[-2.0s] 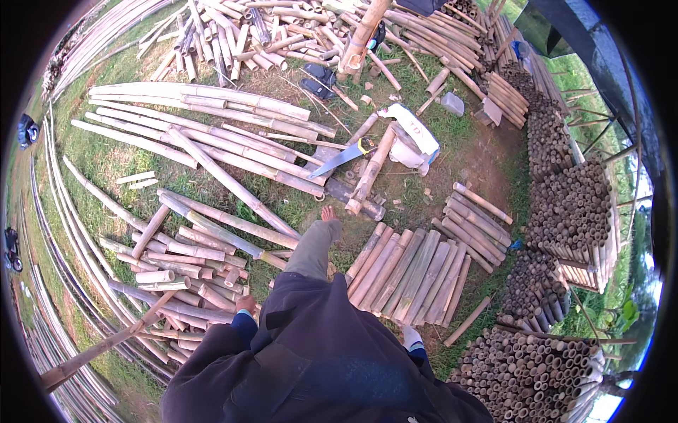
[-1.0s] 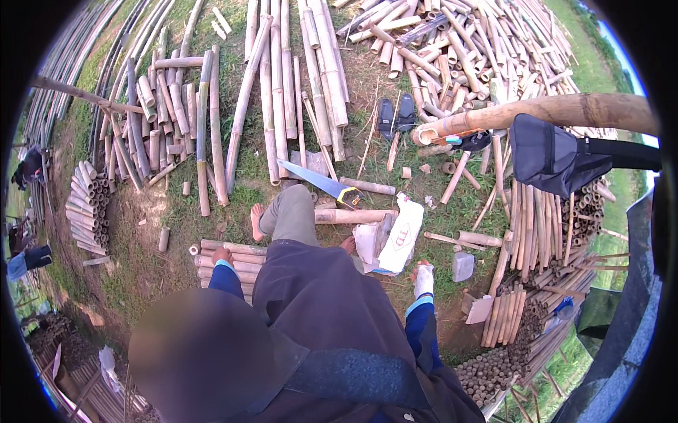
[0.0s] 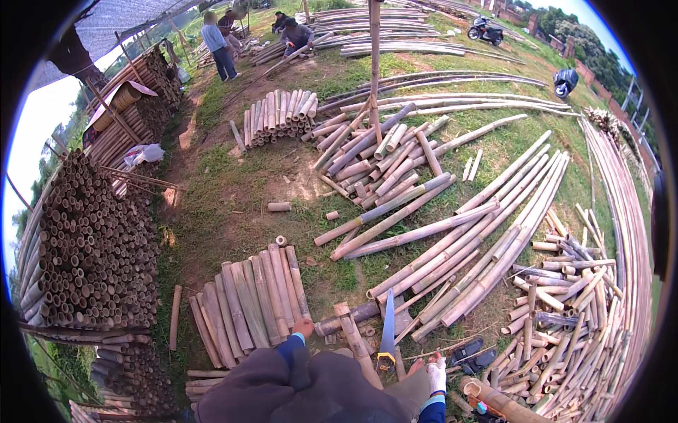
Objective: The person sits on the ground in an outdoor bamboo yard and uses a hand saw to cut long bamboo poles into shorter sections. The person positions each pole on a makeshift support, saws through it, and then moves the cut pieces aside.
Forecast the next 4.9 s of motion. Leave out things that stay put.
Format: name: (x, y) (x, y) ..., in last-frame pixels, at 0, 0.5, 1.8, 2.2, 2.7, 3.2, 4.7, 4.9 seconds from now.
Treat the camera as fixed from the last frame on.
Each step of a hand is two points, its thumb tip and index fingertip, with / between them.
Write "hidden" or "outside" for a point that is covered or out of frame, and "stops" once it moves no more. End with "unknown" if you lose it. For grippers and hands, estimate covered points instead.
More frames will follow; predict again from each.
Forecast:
hand saw with yellow and black handle: (388, 333) (388, 333) (392, 334) (387, 340) (384, 345) (385, 344) (379, 353) (375, 355)
left hand: (312, 321)/(311, 324) (341, 348)/(338, 346) (387, 335)/(384, 339) (383, 337)/(383, 340) (380, 343)/(382, 342) (380, 341)/(383, 341) (376, 345)/(379, 348) (379, 347)/(381, 352)
right hand: (430, 360)/(436, 351) (431, 348)/(434, 341) (410, 336)/(401, 328) (407, 332)/(392, 332) (400, 341)/(385, 340) (402, 349)/(388, 348) (408, 334)/(398, 326) (397, 343)/(388, 336)

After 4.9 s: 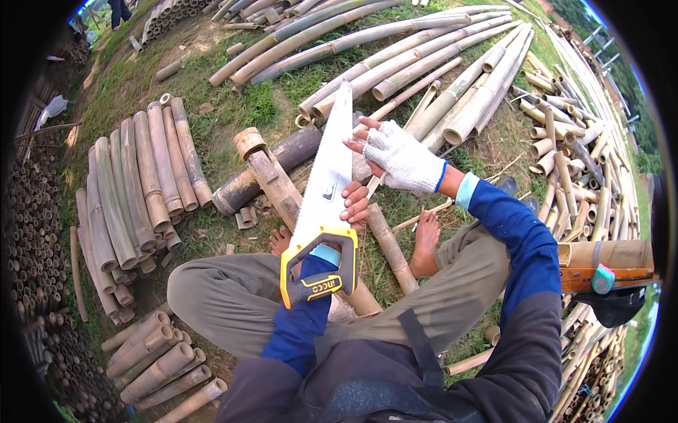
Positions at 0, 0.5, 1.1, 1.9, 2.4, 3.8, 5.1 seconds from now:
hand saw with yellow and black handle: (326, 199) (352, 180) (328, 186) (318, 166) (308, 160) (356, 145) (358, 139)
left hand: (332, 183)/(343, 195) (348, 191)/(365, 206) (346, 183)/(356, 196) (294, 162)/(309, 159) (305, 168)/(312, 157) (253, 183)/(252, 178) (284, 168)/(290, 163)
right hand: (374, 164)/(347, 143) (381, 107)/(371, 85) (359, 198)/(333, 174) (355, 171)/(358, 173) (354, 222)/(338, 176) (441, 155)/(402, 142) (428, 161)/(393, 138)

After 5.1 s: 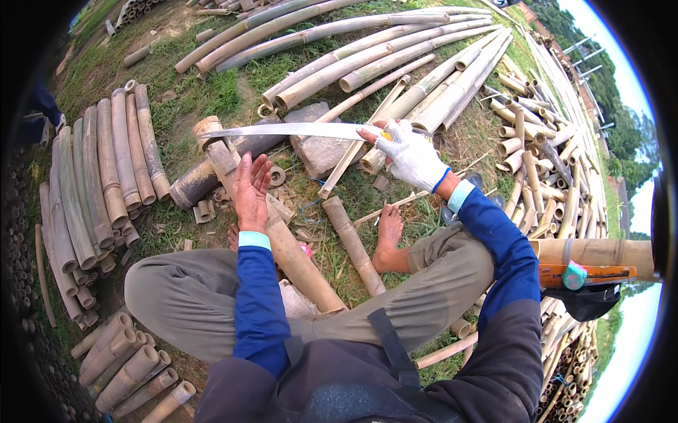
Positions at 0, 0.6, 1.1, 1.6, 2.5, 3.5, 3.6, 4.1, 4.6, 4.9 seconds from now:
hand saw with yellow and black handle: (323, 130) (429, 113) (432, 141) (457, 142) (462, 160) (456, 156) (456, 159) (448, 154) (455, 155) (450, 157)
long gray-green bamboo pole: (331, 29) (331, 29) (331, 29) (331, 29) (331, 29) (315, 36) (323, 40) (318, 48) (269, 96) (268, 98)
left hand: (245, 159)/(250, 154) (372, 173)/(356, 156) (374, 172)/(365, 154) (375, 172)/(364, 155) (368, 169)/(365, 162) (239, 68)/(238, 53) (248, 74)/(247, 58) (258, 89)/(246, 75) (188, 214)/(173, 182) (190, 210)/(172, 177)
right hand: (395, 155)/(359, 130) (453, 125)/(462, 108) (457, 150)/(460, 143) (478, 158)/(479, 153) (444, 158)/(459, 156) (441, 188)/(450, 174) (442, 191)/(451, 176) (444, 176)/(453, 164) (432, 162)/(436, 149) (407, 151)/(401, 127)

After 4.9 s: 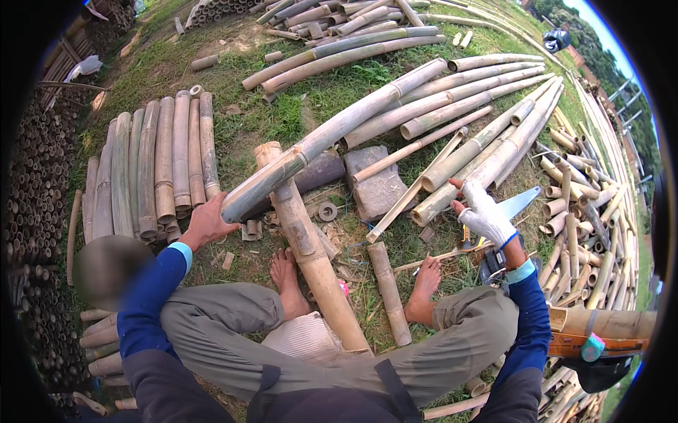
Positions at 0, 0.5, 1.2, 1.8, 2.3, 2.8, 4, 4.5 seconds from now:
long gray-green bamboo pole: (328, 134) (314, 143) (350, 178) (353, 169) (356, 168) (338, 172) (358, 167) (348, 175)
thin split bamboo measuring stick: (420, 184) (420, 184) (420, 184) (420, 184) (408, 186) (358, 178) (380, 196) (364, 210)
left hand: (237, 226)/(225, 192) (234, 228)/(224, 194) (239, 248)/(247, 219) (249, 245)/(240, 221) (250, 240)/(240, 220) (250, 240)/(239, 218) (252, 239)/(240, 216) (253, 246)/(238, 221)
right hand: (455, 207)/(452, 182) (317, 158)/(323, 163) (353, 172)/(353, 177) (379, 213)/(387, 218) (381, 200)/(375, 195) (309, 193)/(310, 189) (335, 220)/(339, 214) (456, 243)/(467, 243)

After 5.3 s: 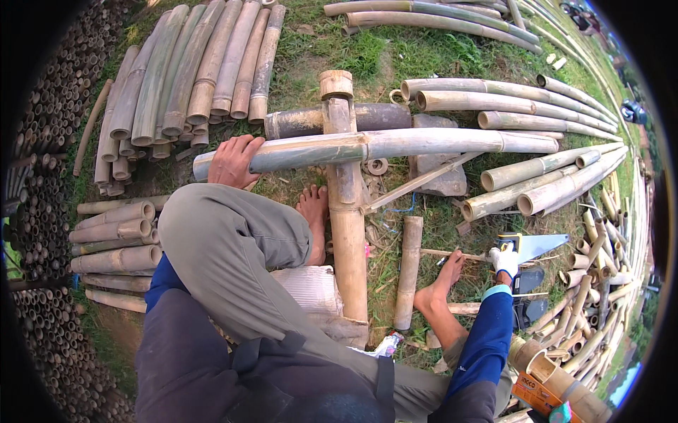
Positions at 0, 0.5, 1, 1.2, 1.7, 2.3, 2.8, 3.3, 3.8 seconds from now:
hand saw with yellow and black handle: (530, 247) (606, 250) (384, 223) (322, 208) (316, 159) (320, 176) (315, 169) (308, 151) (313, 163)
long gray-green bamboo pole: (381, 144) (361, 145) (362, 147) (352, 145) (362, 145) (373, 143) (365, 142) (356, 139) (354, 137)
short piece of blue string: hidden hidden (394, 345) (346, 288) hidden hidden (328, 237) (313, 225) (321, 248)
left hand: (260, 172)/(262, 139) (245, 164)/(251, 140) (252, 162)/(252, 139) (244, 178)/(245, 144) (247, 181)/(249, 152) (264, 172)/(278, 120) (312, 166)/(307, 132) (308, 165)/(303, 132) (303, 167)/(299, 135)
right hand: (497, 248)/(512, 242) (601, 270)/(604, 259) (402, 322)/(426, 287) (341, 286)/(360, 250) (321, 277)/(341, 255) (325, 247)/(354, 214) (324, 239)/(349, 196) (321, 218)/(341, 181) (325, 240)/(341, 212)

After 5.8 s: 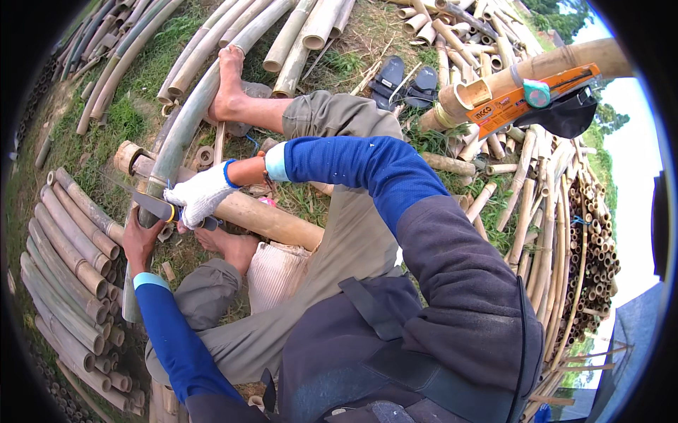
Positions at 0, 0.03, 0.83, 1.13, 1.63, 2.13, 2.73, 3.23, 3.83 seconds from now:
hand saw with yellow and black handle: (154, 203) (152, 199) (143, 199) (143, 199) (143, 199) (143, 199) (143, 199) (135, 194) (176, 230)
long gray-green bamboo pole: (182, 132) (185, 128) (177, 146) (177, 146) (177, 146) (177, 146) (177, 146) (177, 146) (173, 159)
short piece of blue string: hidden hidden hidden (174, 152) (132, 189) hidden hidden hidden hidden
left hand: (164, 217)/(141, 200) (163, 217)/(141, 199) (200, 168)/(189, 166) (152, 169)/(147, 167) (122, 187)/(118, 183) (371, 186)/(373, 161) (520, 263)/(530, 252) (428, 335)/(444, 321) (163, 236)/(142, 222)
right hand: (185, 234)/(183, 209) (185, 233)/(183, 210) (200, 174)/(179, 153) (208, 172)/(194, 147) (236, 100)/(222, 98) (263, 80)/(252, 78) (239, 145)/(231, 137) (188, 211)/(178, 173) (271, 258)/(249, 224)

